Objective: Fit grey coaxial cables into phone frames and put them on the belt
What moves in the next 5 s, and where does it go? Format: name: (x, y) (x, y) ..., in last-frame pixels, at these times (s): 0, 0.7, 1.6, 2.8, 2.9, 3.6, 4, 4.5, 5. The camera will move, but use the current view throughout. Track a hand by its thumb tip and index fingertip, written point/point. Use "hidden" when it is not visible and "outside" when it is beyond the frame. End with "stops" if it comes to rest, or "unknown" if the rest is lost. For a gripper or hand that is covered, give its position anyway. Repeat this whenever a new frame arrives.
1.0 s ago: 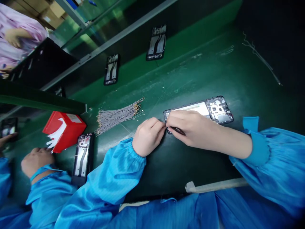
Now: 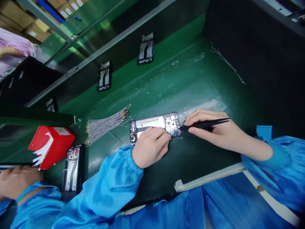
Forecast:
black tweezers: (205, 124) (202, 127) (197, 141) (198, 125) (199, 127) (182, 127) (179, 123) (181, 126) (178, 127)
left hand: (168, 140)/(168, 141) (168, 139)/(166, 141) (168, 138)/(166, 141) (169, 133)/(168, 136) (168, 133)/(168, 135) (169, 139)/(174, 136) (170, 141)/(175, 137) (160, 141)/(169, 138) (159, 140)/(168, 137)
right hand: (190, 130)/(187, 128) (187, 134)/(185, 132) (184, 139)/(181, 144) (184, 131)/(177, 126) (184, 127)/(177, 123) (180, 129)/(175, 126) (178, 130)/(173, 122) (178, 130)/(176, 124) (178, 128)/(173, 124)

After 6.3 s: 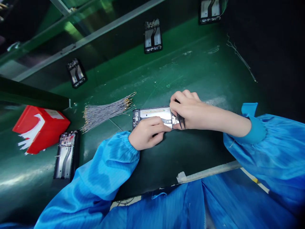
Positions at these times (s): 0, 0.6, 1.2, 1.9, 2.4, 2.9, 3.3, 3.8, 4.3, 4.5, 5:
black tweezers: (180, 118) (181, 120) (179, 123) (222, 107) (215, 110) (213, 111) (214, 100) (185, 42) (188, 58) (189, 64) (177, 125)
black and silver phone frame: (159, 119) (158, 120) (158, 120) (161, 117) (162, 113) (162, 112) (164, 109) (146, 23) (147, 30) stops
black and silver phone frame: (153, 36) (153, 36) (153, 36) (153, 36) (153, 36) (153, 36) (153, 36) outside (188, 7) (190, 34) (193, 110)
left hand: (163, 131)/(171, 132) (165, 129)/(167, 130) (164, 127)/(166, 130) (167, 130)/(177, 126) (170, 127)/(182, 121) (163, 128)/(172, 111) (163, 122)/(168, 103) (146, 60)/(146, 43) (146, 143)/(145, 145) (146, 122)/(146, 125) (149, 117)/(155, 117)
right hand: (175, 123)/(176, 115) (172, 126)/(174, 117) (172, 124)/(172, 116) (196, 105)/(187, 101) (192, 117)/(189, 116) (192, 119)/(189, 118) (193, 107)/(189, 107) (180, 42)/(180, 40) (183, 32)/(187, 23) (187, 58)/(191, 51) (173, 121)/(168, 122)

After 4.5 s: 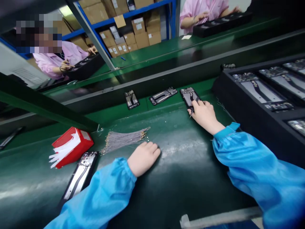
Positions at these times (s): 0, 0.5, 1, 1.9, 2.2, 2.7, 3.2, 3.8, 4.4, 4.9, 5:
black tweezers: (192, 112) (181, 161) (185, 144) (184, 143) (184, 144) (185, 143) (185, 147) (220, 134) (220, 153) (219, 159) (218, 158)
black and silver phone frame: (191, 99) (194, 151) (191, 150) (191, 149) (191, 149) (190, 149) (190, 149) (195, 152) (181, 151) (178, 151) (178, 151)
left hand: (155, 153)/(155, 156) (159, 150)/(164, 150) (165, 149)/(165, 151) (165, 149)/(165, 151) (165, 149)/(165, 151) (165, 149)/(165, 151) (165, 149)/(165, 152) (166, 154)/(173, 151) (174, 168)/(173, 168) (176, 168)/(174, 169) (179, 171)/(177, 171)
right hand: (190, 108)/(192, 104) (178, 157)/(174, 156) (176, 148)/(173, 147) (176, 146)/(174, 146) (177, 146)/(175, 146) (176, 146)/(174, 146) (177, 148)/(174, 148) (206, 137)/(205, 138) (209, 155)/(206, 153) (208, 160)/(203, 155) (206, 160)/(202, 156)

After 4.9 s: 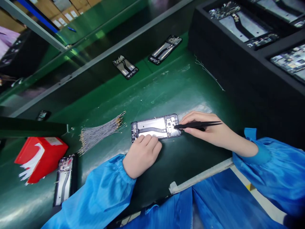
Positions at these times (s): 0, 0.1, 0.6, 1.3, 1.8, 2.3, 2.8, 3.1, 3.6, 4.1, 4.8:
black tweezers: (197, 125) (197, 124) (196, 125) (200, 125) (200, 126) (200, 126) (200, 136) (198, 140) (184, 125) (181, 125) (179, 123)
left hand: (159, 145)/(158, 146) (161, 148)/(161, 147) (166, 148)/(166, 153) (173, 137)/(171, 139) (172, 137)/(171, 139) (172, 137)/(171, 139) (172, 137)/(170, 139) (172, 137)/(170, 139) (171, 133)/(170, 135) (171, 136)/(174, 134) (170, 141)/(175, 138)
right hand: (187, 129)/(181, 126) (185, 130)/(181, 126) (185, 130)/(181, 127) (187, 132)/(184, 131) (187, 133)/(184, 131) (187, 133)/(184, 131) (188, 138)/(183, 137) (185, 138)/(181, 138) (181, 131)/(175, 127) (180, 131)/(174, 127) (180, 130)/(173, 125)

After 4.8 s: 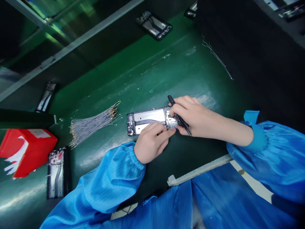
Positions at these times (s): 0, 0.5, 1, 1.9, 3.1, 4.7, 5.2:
black tweezers: (180, 116) (175, 113) (177, 112) (172, 112) (167, 115) hidden hidden
black and silver phone frame: (152, 122) (152, 122) (152, 121) (152, 121) (151, 122) (119, 37) (119, 37)
left hand: (169, 135)/(175, 131) (169, 135)/(174, 132) (161, 134)/(170, 131) (160, 134)/(167, 131) (158, 131)/(162, 132) unknown
right hand: (180, 123)/(173, 117) (179, 123)/(171, 115) (177, 124)/(171, 115) (171, 124)/(168, 114) (166, 126)/(163, 116) unknown

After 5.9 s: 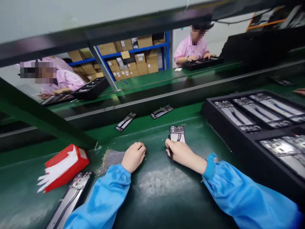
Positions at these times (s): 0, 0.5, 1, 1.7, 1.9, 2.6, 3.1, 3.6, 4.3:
black tweezers: (171, 150) hidden hidden (166, 145) (167, 143) (166, 144) (165, 148) (180, 142) (193, 162)
black and silver phone frame: (177, 138) hidden hidden (168, 144) (168, 145) (168, 145) (168, 145) (168, 146) (160, 150)
left hand: (143, 151)/(145, 152) (144, 151)/(145, 148) (151, 153)/(153, 152) (153, 150)/(153, 152) (153, 150)/(153, 152) (153, 150)/(153, 153) (153, 151)/(153, 153) (149, 150)/(151, 151) (166, 162)/(166, 163)

